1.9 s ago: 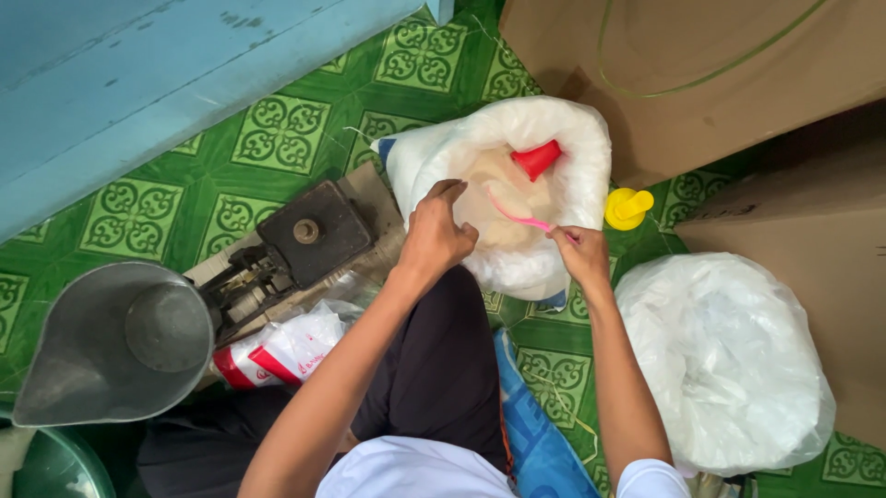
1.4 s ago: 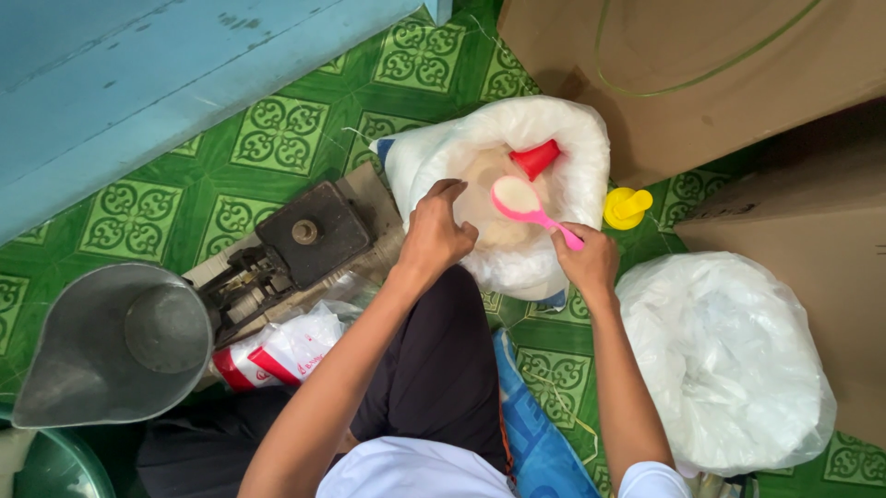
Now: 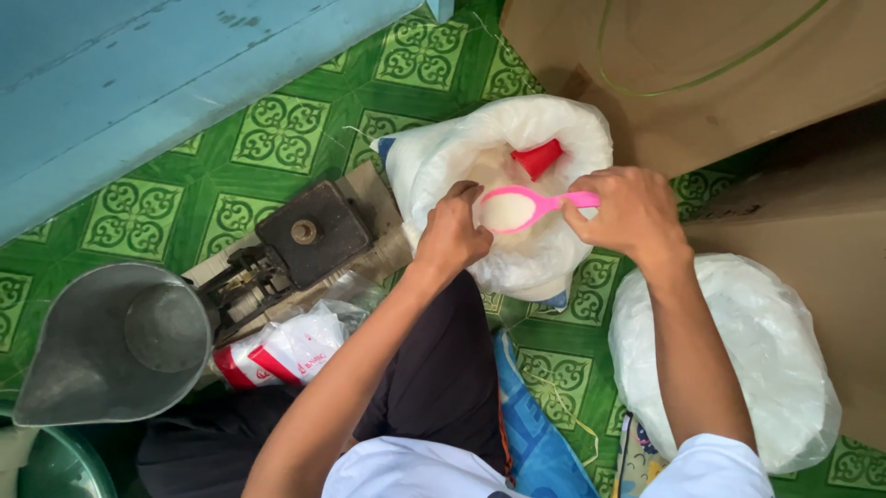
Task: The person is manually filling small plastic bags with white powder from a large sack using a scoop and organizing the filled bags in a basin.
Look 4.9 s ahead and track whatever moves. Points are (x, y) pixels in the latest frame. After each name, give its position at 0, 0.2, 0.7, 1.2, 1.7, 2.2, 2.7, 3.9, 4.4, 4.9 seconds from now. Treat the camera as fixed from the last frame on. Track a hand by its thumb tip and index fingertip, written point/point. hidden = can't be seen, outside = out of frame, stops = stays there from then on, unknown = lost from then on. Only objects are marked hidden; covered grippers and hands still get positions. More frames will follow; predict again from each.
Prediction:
pink plastic scoop: (540, 205) (525, 206) (488, 216) (583, 205) (525, 218) (511, 215) (519, 231) (546, 218) (557, 204) (513, 208)
right hand: (567, 202)/(577, 201) (544, 205)/(558, 201) (505, 216)/(514, 216) (612, 207)/(624, 200) (535, 243)/(536, 232) (520, 227)/(518, 220) (540, 244)/(536, 243) (567, 238)/(568, 230) (591, 210)/(590, 206) (526, 211)/(553, 203)

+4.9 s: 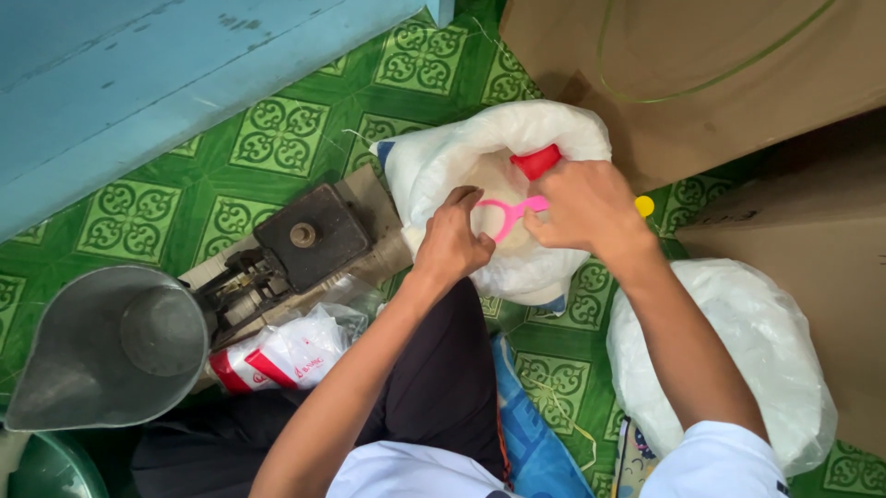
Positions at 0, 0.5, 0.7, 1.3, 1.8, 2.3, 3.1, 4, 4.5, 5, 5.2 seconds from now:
pink plastic scoop: (514, 213) (532, 210) (575, 209) (510, 225) (515, 245) stops
small clear plastic bag of white powder: (479, 219) (475, 214) (466, 214) (430, 211) (386, 241) (174, 333) (67, 379) (171, 325) (137, 333) (171, 316) (151, 328)
left hand: (483, 238)/(480, 192) (478, 236)/(475, 192) (462, 237)/(463, 187) (422, 239)/(422, 183) (374, 279)/(378, 205) (141, 388)/(125, 306) (23, 405)/(32, 351) (151, 349)/(152, 313) (93, 359)/(81, 318) (131, 337)/(120, 294) (115, 348)/(102, 303)
right hand: (526, 216)/(553, 208) (544, 213)/(569, 207) (610, 208)/(616, 208) (506, 248)/(518, 239) (491, 194)/(492, 178) (206, 281)/(194, 255) (87, 353)/(74, 334) (179, 317)/(192, 295) (161, 321)/(163, 275) (181, 291)/(174, 270) (160, 301)/(146, 278)

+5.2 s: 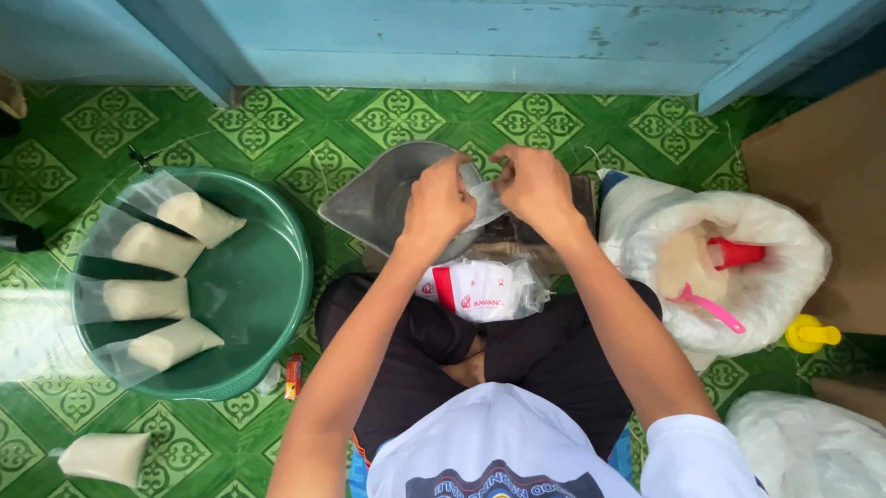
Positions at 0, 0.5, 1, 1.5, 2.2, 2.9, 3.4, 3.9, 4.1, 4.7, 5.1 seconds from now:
small clear plastic bag of white powder: (482, 198) (484, 201) (488, 207) (473, 196) (458, 203) (431, 183) (421, 155) (403, 182) (415, 194) (466, 199) (449, 188)
left hand: (464, 196)/(467, 161) (476, 195)/(473, 157) (472, 178)/(479, 152) (479, 208)/(445, 146) (440, 218)/(415, 161) (460, 251)/(421, 175) (461, 235)/(445, 190) (477, 252)/(454, 225) (484, 261)/(452, 228) (450, 243)/(444, 218) (449, 231)/(432, 204)
right hand: (502, 183)/(496, 163) (501, 231)/(504, 203) (501, 236)/(503, 229) (492, 209)/(491, 195) (471, 178)/(468, 177) (455, 139)/(457, 139) (531, 143)/(496, 92) (504, 216)/(495, 198) (503, 221)/(494, 201) (500, 187)/(498, 125) (490, 154)/(480, 143)

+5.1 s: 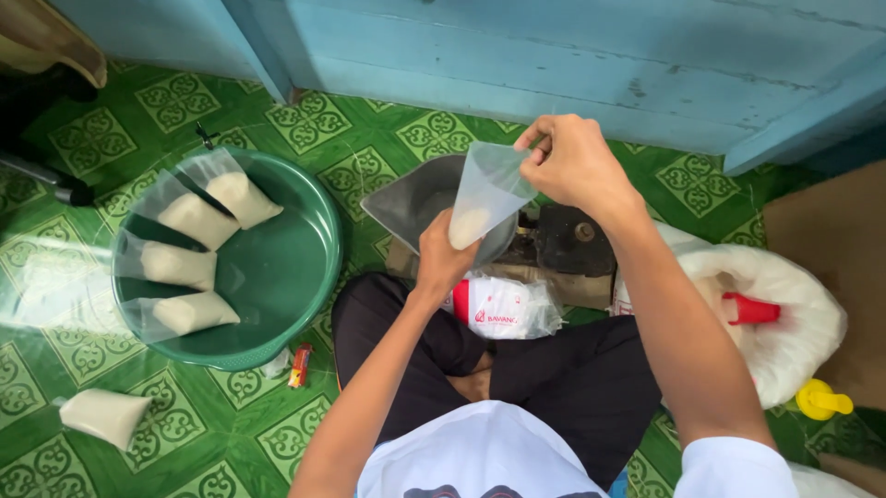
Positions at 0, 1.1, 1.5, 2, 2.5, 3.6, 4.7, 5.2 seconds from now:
small clear plastic bag of white powder: (487, 194) (509, 214) (506, 208) (506, 212) (509, 204) (522, 220) (526, 212) (531, 214)
left hand: (480, 236)/(467, 209) (494, 247)/(489, 217) (513, 214)/(499, 190) (509, 201)/(515, 188) (516, 200)/(499, 167) (511, 208)/(504, 192) (520, 233)/(528, 206) (523, 254)/(526, 220)
right hand: (533, 164)/(524, 154) (546, 198)/(544, 183) (545, 191)/(547, 178) (531, 220)/(534, 201) (526, 226)/(533, 223) (552, 240)/(554, 238) (547, 204)/(547, 178) (543, 198)/(539, 186)

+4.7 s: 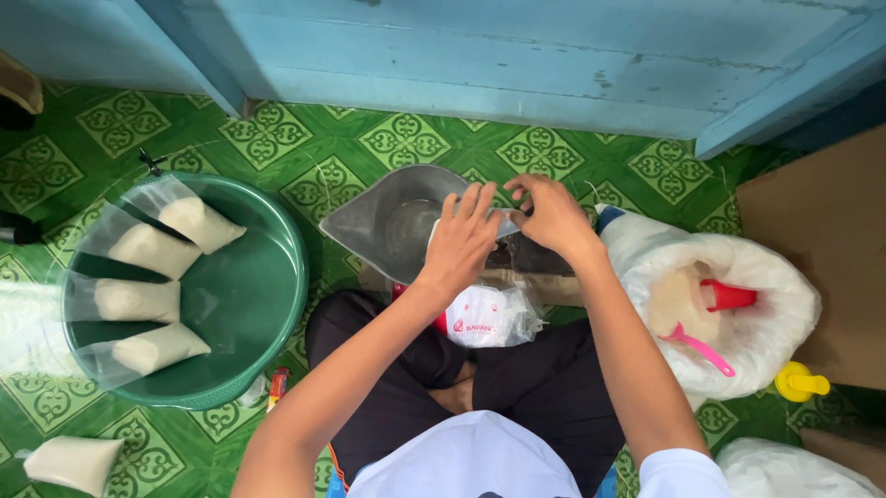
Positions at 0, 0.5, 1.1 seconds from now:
left hand: (487, 245)/(492, 219) (492, 267)/(492, 233) (488, 270)/(485, 254)
right hand: (512, 215)/(510, 187) (507, 209)/(502, 196) (506, 205)/(493, 195)

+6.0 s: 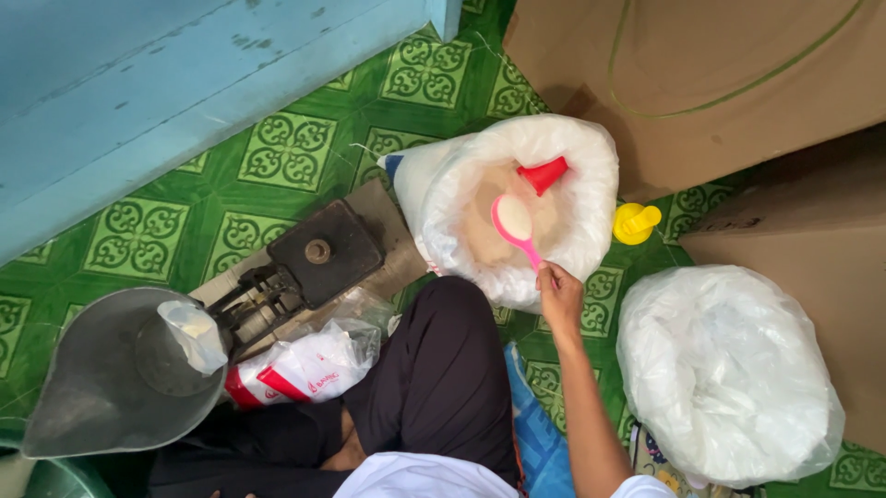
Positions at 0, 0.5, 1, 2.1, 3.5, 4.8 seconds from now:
pink plastic scoop: (526, 243) (534, 243) (535, 235) (318, 277) (289, 285) (266, 289)
right hand: (543, 267)/(534, 273) (547, 268)/(540, 265) (565, 257)/(563, 248) (353, 274)/(355, 268) (323, 280)/(322, 271) (293, 274)/(289, 265)

